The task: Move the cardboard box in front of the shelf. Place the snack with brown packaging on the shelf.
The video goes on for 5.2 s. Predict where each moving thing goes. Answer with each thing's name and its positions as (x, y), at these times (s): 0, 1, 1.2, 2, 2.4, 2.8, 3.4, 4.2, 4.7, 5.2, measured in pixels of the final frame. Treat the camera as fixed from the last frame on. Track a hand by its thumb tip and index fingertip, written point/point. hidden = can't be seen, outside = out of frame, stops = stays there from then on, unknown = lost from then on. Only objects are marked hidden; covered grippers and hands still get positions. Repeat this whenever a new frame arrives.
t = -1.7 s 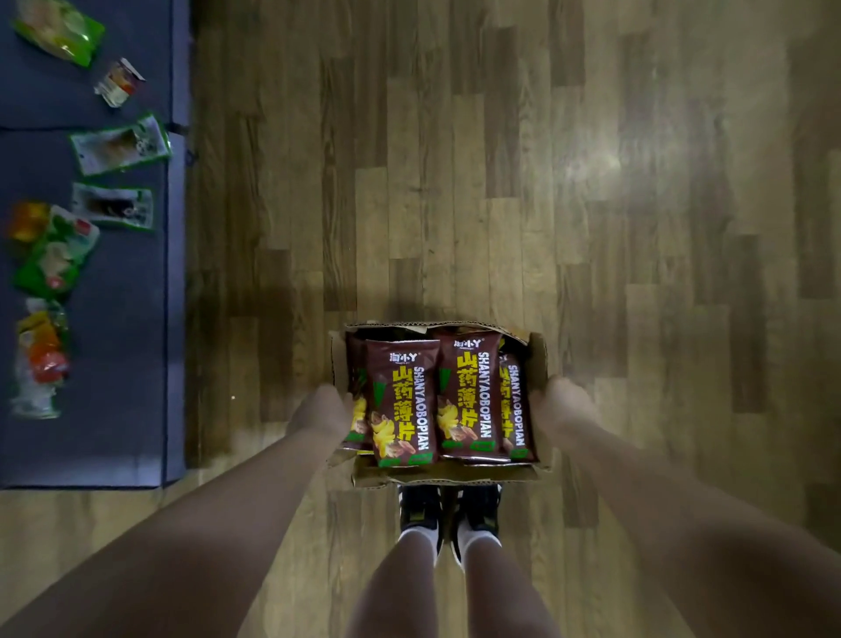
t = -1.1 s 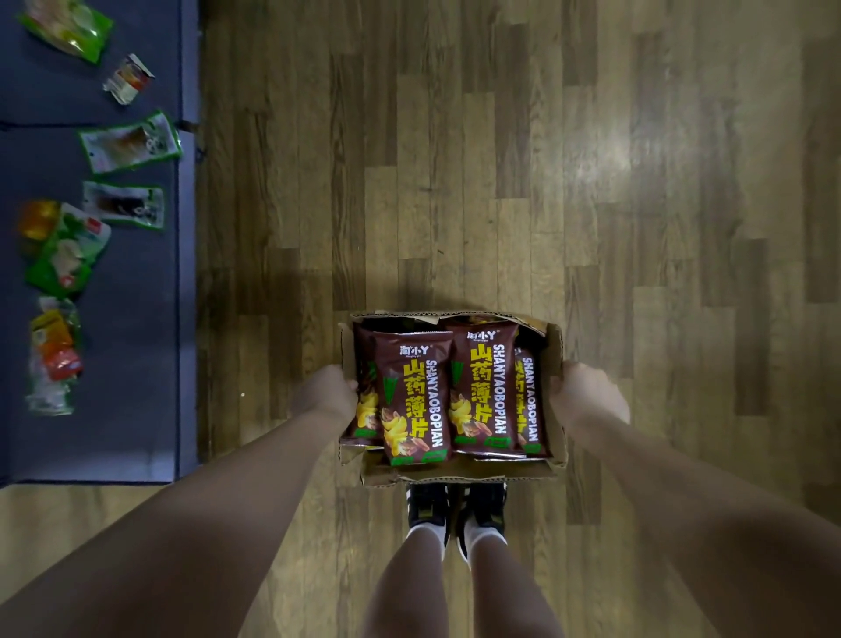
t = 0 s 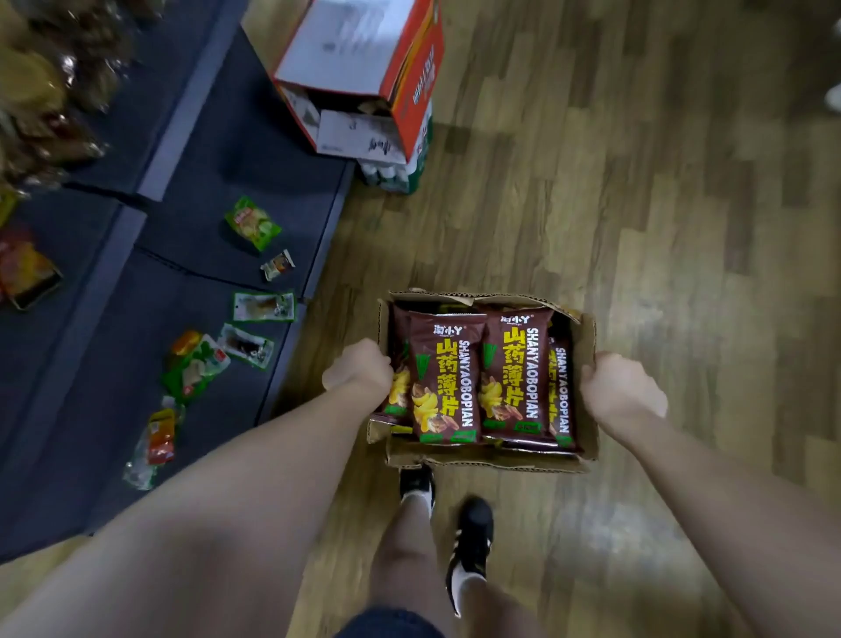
open cardboard box: (484, 380) (524, 86) (534, 10) outside outside outside outside outside stops
brown yam chip bag: (447, 378) (447, 378) (447, 378) (447, 378) (447, 378) (447, 378) (447, 378) (330, 79) (342, 96) (347, 99)
brown yam chip bag: (516, 371) (516, 371) (516, 371) (516, 371) (516, 371) (516, 371) (516, 371) outside outside outside
left hand: (382, 352)/(375, 361) (400, 36)/(390, 65) outside outside outside outside outside outside outside outside
right hand: (594, 362)/(595, 380) outside/(674, 3) outside outside outside outside outside outside outside outside

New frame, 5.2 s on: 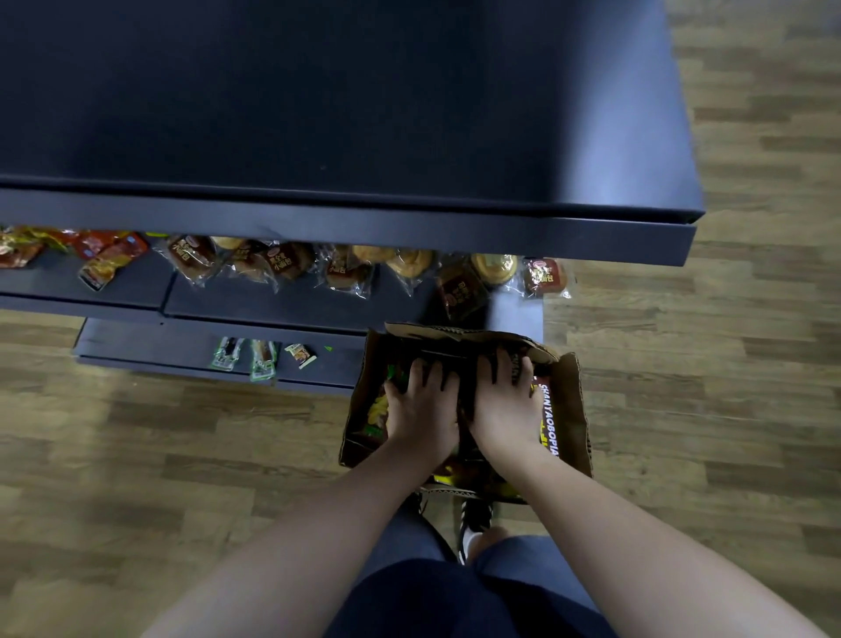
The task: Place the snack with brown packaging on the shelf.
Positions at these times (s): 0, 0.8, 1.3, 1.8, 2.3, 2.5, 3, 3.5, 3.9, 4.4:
brown yam chip bag: (426, 405) (392, 357) (238, 312) outside outside outside outside outside outside outside
brown yam chip bag: (499, 401) (494, 390) (358, 373) outside outside outside outside outside outside outside
left hand: (453, 417)/(452, 369) (406, 384)/(413, 346) (219, 380)/(223, 325) outside outside outside outside outside outside outside
right hand: (478, 398)/(489, 354) (481, 382)/(476, 340) (354, 372)/(343, 322) (6, 265)/outside outside outside outside outside outside outside

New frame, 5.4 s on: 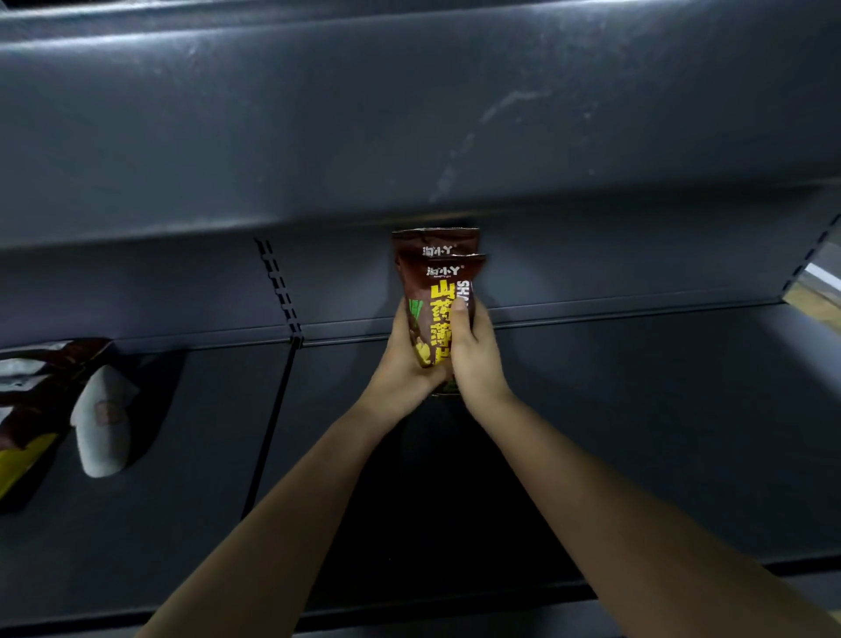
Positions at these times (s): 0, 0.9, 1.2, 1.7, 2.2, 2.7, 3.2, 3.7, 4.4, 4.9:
brown yam chip bag: (435, 283) (418, 284) stops
brown yam chip bag: (440, 320) (422, 308) (424, 309) (421, 328) stops
left hand: (461, 360)/(434, 300) (443, 372)/(404, 305) (446, 370)/(402, 312) (424, 353)/(405, 340) (738, 492)/(700, 474) outside outside outside outside outside
right hand: (451, 293)/(457, 286) (406, 327)/(438, 309) (408, 325)/(434, 313) (535, 343)/(521, 340) (805, 467)/(765, 461) outside outside outside outside outside

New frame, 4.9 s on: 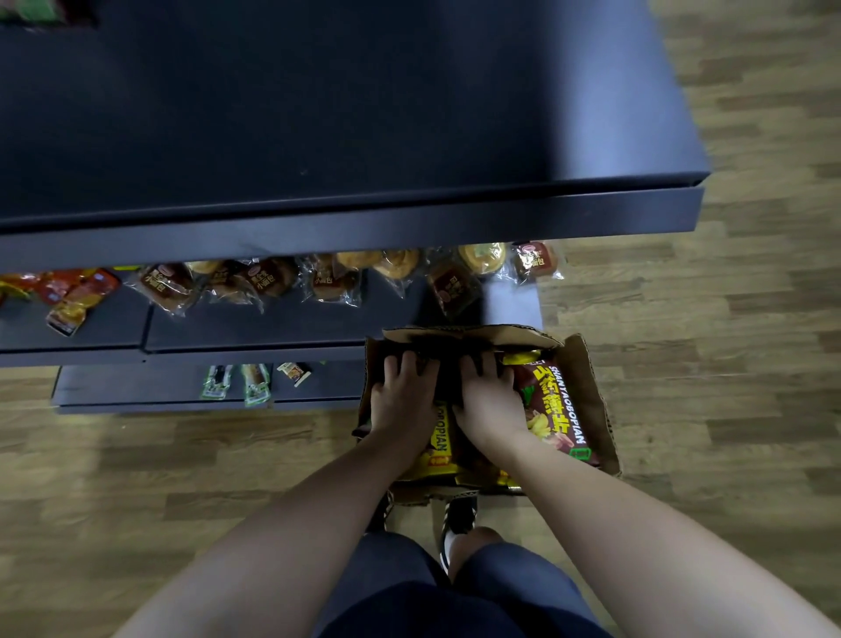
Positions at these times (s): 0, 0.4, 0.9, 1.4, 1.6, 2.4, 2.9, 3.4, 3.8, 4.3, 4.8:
brown yam chip bag: (405, 401) (396, 396) (353, 383) (200, 425) (113, 423) outside outside outside outside outside outside
brown yam chip bag: (484, 401) (484, 400) (447, 392) (338, 425) (287, 421) outside outside outside outside outside outside
left hand: (427, 393)/(433, 353) (421, 387)/(421, 344) (377, 388)/(356, 348) (230, 415)/(180, 379) (149, 409)/(74, 368) outside outside outside outside outside outside
right hand: (462, 399)/(465, 358) (456, 389)/(467, 354) (427, 384)/(439, 341) (321, 409)/(318, 347) (274, 392)/(269, 328) outside outside outside outside outside outside

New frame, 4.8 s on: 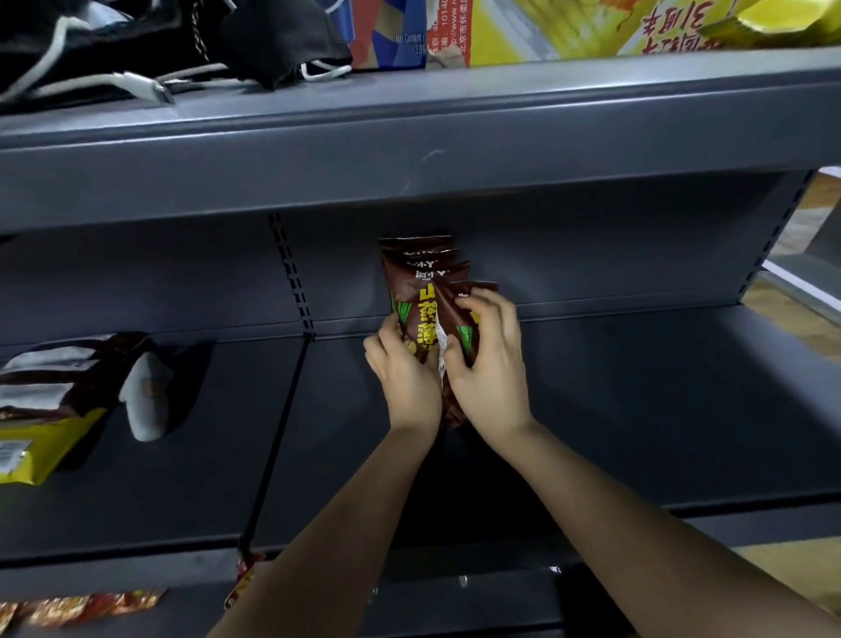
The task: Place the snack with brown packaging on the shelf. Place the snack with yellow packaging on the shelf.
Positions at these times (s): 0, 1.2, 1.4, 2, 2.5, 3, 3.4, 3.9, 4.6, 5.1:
brown yam chip bag: (465, 351) (423, 352) (420, 357) (417, 356) (421, 347) (425, 365) stops
left hand: (437, 350)/(400, 314) (440, 308)/(408, 292) (452, 316)/(403, 294) (452, 342)/(395, 300) (455, 369)/(410, 314) (390, 380)/(379, 357) (561, 484)/(588, 458) (811, 631)/outside outside outside
right hand: (450, 339)/(459, 299) (407, 353)/(454, 296) (396, 380)/(432, 311) (405, 408)/(442, 308) (411, 398)/(443, 314) (500, 385)/(492, 376) (661, 446)/(635, 450) outside outside outside

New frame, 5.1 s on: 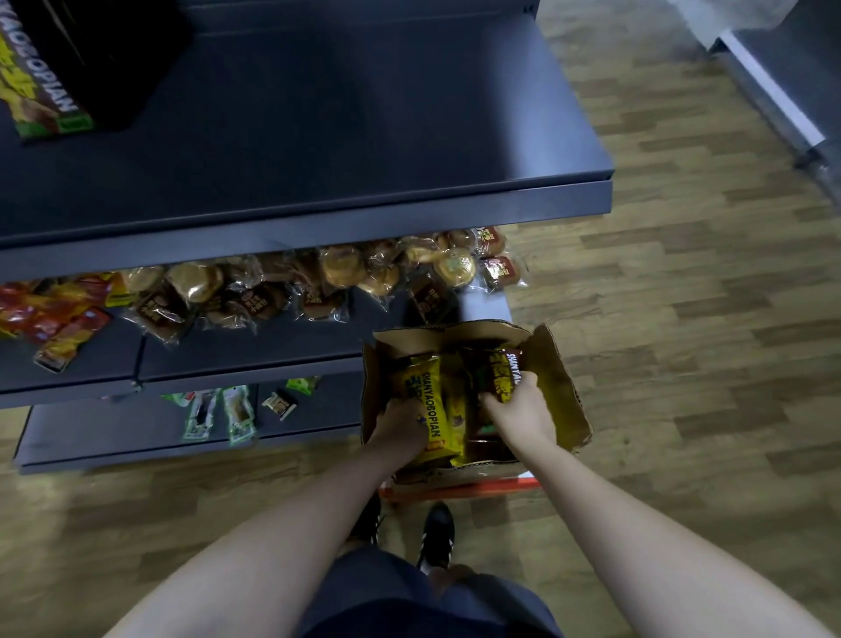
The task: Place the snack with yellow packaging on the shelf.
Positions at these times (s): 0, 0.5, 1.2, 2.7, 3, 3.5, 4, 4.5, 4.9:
brown yam chip bag: (497, 392) (426, 406) (414, 398) (404, 388) (375, 387) (293, 359) (112, 254) outside outside
yellow yam chip bag: hidden (518, 411) (506, 406) (487, 397) (467, 391) (422, 367) (279, 241) (86, 91) (28, 35)
left hand: (422, 422)/(426, 413) (429, 388)/(393, 390) (445, 386)/(423, 365) (417, 397)/(424, 345) (393, 386)/(397, 339) (326, 371)/(310, 316) (188, 264)/(104, 174) (20, 117)/outside (20, 56)/outside
right hand: (484, 392)/(516, 386) (445, 388)/(439, 397) (483, 408)/(489, 391) (465, 378)/(463, 348) (450, 373)/(454, 331) (409, 343)/(420, 283) (291, 207)/(289, 129) (145, 82)/outside (95, 30)/outside

